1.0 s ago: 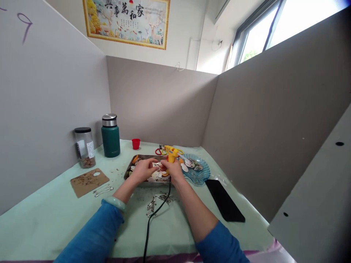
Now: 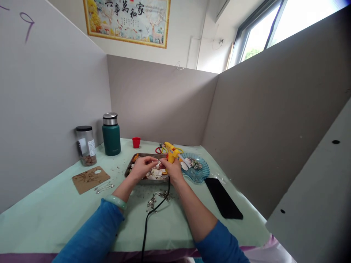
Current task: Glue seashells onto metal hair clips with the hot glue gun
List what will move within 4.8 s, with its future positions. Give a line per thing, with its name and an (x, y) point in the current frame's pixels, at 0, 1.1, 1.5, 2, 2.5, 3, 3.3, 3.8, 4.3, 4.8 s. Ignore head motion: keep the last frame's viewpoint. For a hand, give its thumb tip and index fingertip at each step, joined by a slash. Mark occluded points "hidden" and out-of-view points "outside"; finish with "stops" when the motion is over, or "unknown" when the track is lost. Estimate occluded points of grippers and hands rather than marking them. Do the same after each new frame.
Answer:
yellow hot glue gun: (172, 152) (169, 156) (169, 155) (168, 156) (164, 159) stops
metal hair clip: (158, 161) (148, 153) (150, 157) (149, 152) stops
left hand: (159, 163)/(158, 163) (147, 153)/(146, 153) (150, 158)/(151, 158) (148, 153)/(147, 152) stops
right hand: (161, 159)/(165, 154) (164, 160)/(160, 166) (162, 160)/(162, 171) (163, 161)/(159, 166) (159, 165)/(157, 169) stops

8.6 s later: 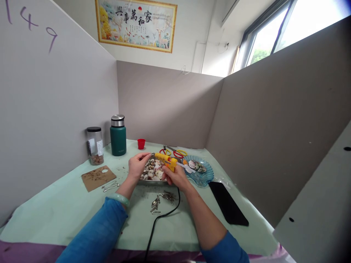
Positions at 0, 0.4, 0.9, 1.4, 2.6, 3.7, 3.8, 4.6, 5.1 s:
metal hair clip: (151, 153) (151, 153) (151, 154) (151, 154) (151, 154) (151, 154) (151, 154) (158, 162) (161, 161)
left hand: (151, 155)/(150, 154) (151, 155)/(150, 154) (151, 155)/(150, 154) (150, 155)/(150, 154) (150, 155)/(150, 154) (151, 155)/(150, 154) (151, 155)/(150, 154) (158, 155)/(158, 159) (160, 155)/(159, 159)

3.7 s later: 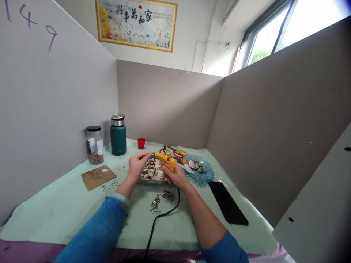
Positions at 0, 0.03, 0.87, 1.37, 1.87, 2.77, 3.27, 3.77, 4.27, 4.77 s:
yellow hot glue gun: (167, 161) (167, 161) (169, 158) (170, 157) (177, 155) (180, 155) (182, 154) (182, 154) (179, 154) (178, 154)
metal hair clip: (151, 153) (151, 153) (158, 161) (161, 160) (165, 158) (168, 158) stops
small seashell: hidden hidden (159, 163) (163, 161) (166, 158) stops
left hand: (151, 154)/(150, 153) (151, 154)/(150, 153) (158, 155)/(158, 158) (160, 155)/(159, 158) (163, 156)/(162, 159) (167, 158)/(165, 159) (166, 159)/(164, 160) stops

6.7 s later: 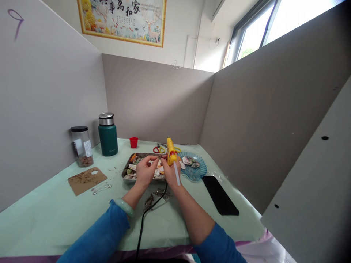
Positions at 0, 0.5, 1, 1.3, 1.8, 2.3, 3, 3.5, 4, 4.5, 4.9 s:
yellow hot glue gun: (172, 152) (172, 152) (169, 153) (167, 154) (160, 158) stops
metal hair clip: (160, 157) (160, 157) (155, 155) (150, 154) (143, 152) stops
small seashell: (160, 158) (160, 158) (156, 155) (150, 153) (144, 152) stops
left hand: (158, 159)/(158, 160) (159, 159)/(158, 160) (155, 156)/(154, 157) (149, 155)/(149, 154) (143, 153)/(144, 152) stops

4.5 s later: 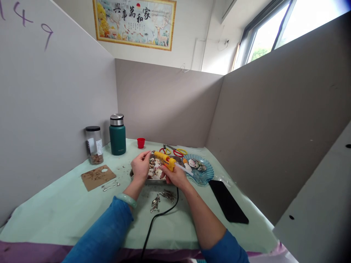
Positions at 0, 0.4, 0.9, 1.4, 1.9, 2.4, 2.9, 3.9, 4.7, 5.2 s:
yellow hot glue gun: (167, 160) (167, 160) (174, 156) (179, 153) (179, 154) (181, 153) (184, 152) hidden (184, 153) (184, 154)
metal hair clip: (151, 153) (152, 153) (152, 153) (164, 158) (166, 159) (167, 159) (172, 158) (167, 156) (168, 158) (168, 159)
small seashell: (152, 152) (152, 152) (153, 152) (164, 158) (167, 160) (168, 160) (168, 159) (169, 157) (168, 159) (168, 160)
left hand: (150, 153)/(150, 151) (150, 153)/(151, 152) (152, 153)/(153, 152) (164, 159)/(164, 158) (166, 160)/(165, 159) (165, 160)/(165, 160) (160, 168)/(161, 160) (163, 157)/(162, 155) (167, 160)/(163, 159) (167, 160)/(164, 159)
right hand: (161, 166)/(160, 172) (161, 166)/(161, 171) (166, 161)/(166, 161) (170, 159)/(172, 157) (170, 160)/(172, 158) (170, 160)/(173, 156) (173, 157)/(176, 154) unknown

